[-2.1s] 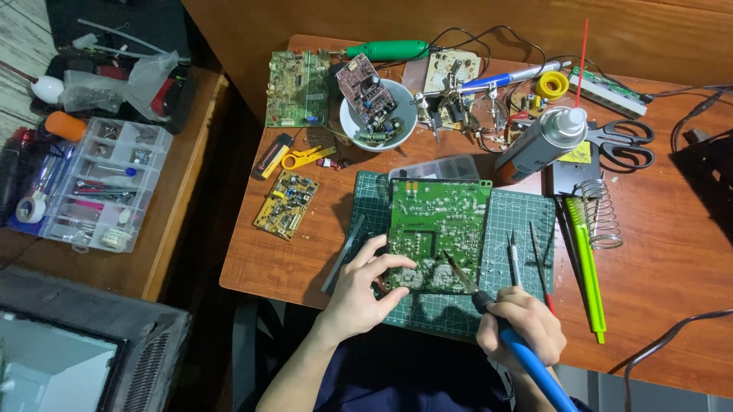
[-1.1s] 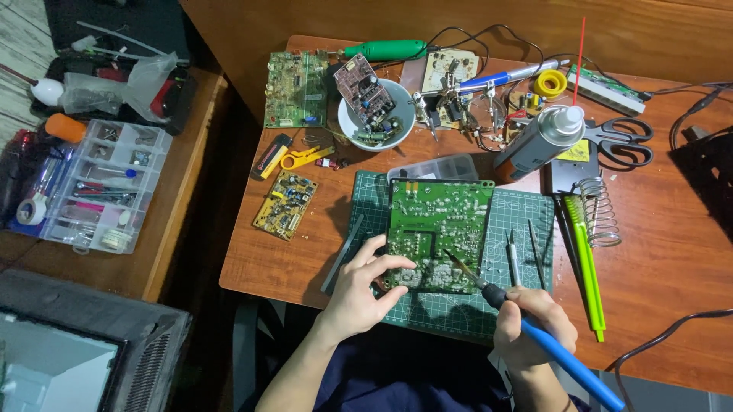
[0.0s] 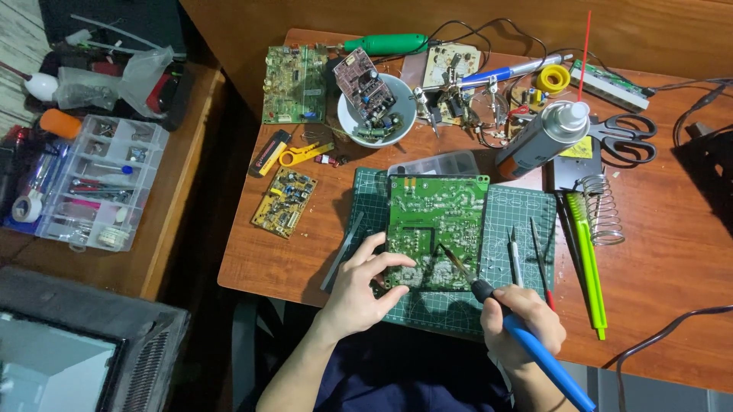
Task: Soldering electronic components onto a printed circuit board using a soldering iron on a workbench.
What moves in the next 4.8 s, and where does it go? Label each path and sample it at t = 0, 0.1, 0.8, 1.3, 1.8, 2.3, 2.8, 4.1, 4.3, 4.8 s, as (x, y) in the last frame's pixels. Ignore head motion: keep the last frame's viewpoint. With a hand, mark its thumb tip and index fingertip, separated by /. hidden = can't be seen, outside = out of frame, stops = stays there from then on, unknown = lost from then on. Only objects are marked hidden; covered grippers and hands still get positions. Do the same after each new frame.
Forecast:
blue-handled soldering iron: (512, 323) (511, 322) (526, 328) (519, 324) (518, 324) (519, 324) (523, 334) (534, 331) stops
right hand: (492, 304)/(500, 293) (489, 303)/(499, 293) (513, 308)/(519, 301) (500, 305)/(508, 298) (499, 304)/(506, 298) (500, 304)/(509, 295) (508, 313)/(511, 309) (522, 310)/(525, 304) stops

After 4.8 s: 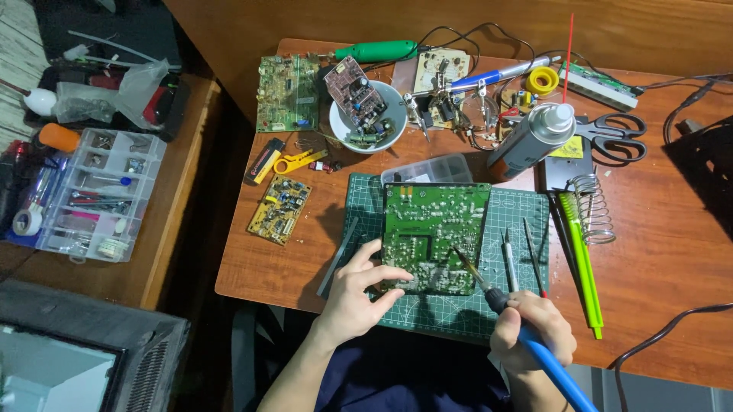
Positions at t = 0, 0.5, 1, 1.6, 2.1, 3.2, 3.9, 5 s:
right hand: (512, 309)/(515, 306) (511, 307)/(515, 304) (508, 307)/(513, 301) (508, 305)/(512, 300) (505, 305)/(510, 302) (513, 306)/(516, 299) (519, 307)/(522, 304) (526, 310)/(532, 306)

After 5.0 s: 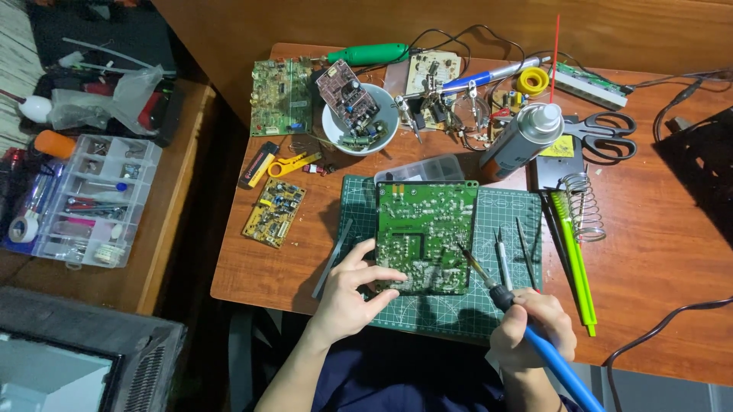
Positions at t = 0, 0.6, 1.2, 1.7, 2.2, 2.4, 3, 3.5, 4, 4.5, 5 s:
blue-handled soldering iron: (529, 330) (519, 329) (515, 330) (509, 334) (484, 329) (490, 331) (548, 339) (506, 343) (477, 339) stops
left hand: (397, 292)/(401, 277) (395, 293)/(401, 278) (395, 294)/(400, 275) (394, 293)/(382, 291) (395, 293)/(373, 296) (393, 294)/(378, 295) (390, 294)/(387, 274) (394, 293)/(390, 256) stops
right hand: (519, 308)/(525, 304) (506, 308)/(510, 305) (503, 309)/(506, 306) (494, 312)/(496, 310) (468, 305)/(469, 306) (473, 309)/(475, 305) (541, 326)/(543, 314) (497, 327)/(496, 314) (459, 322)/(460, 316) (457, 320)/(459, 315) (456, 316)/(457, 313)

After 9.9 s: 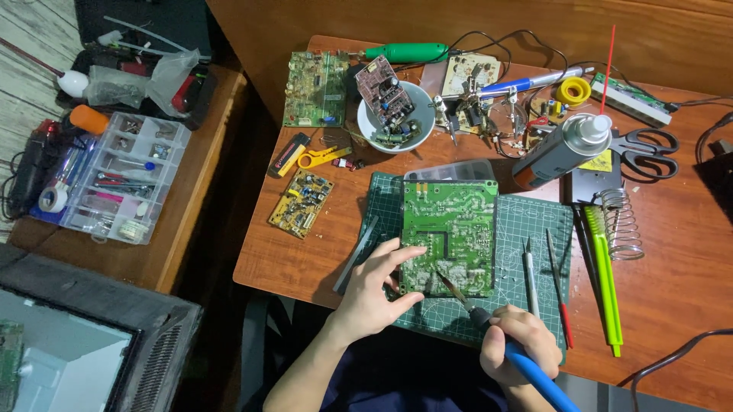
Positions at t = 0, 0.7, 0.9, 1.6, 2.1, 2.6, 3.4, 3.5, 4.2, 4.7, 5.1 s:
blue-handled soldering iron: (510, 348) (510, 344) (506, 343) (498, 340) stops
right hand: (496, 325)/(494, 324) (495, 322)/(493, 317) (487, 325)/(488, 318) (477, 320)/(479, 316) (475, 319)/(479, 313) (478, 320)/(480, 314) (477, 317)/(480, 312) stops

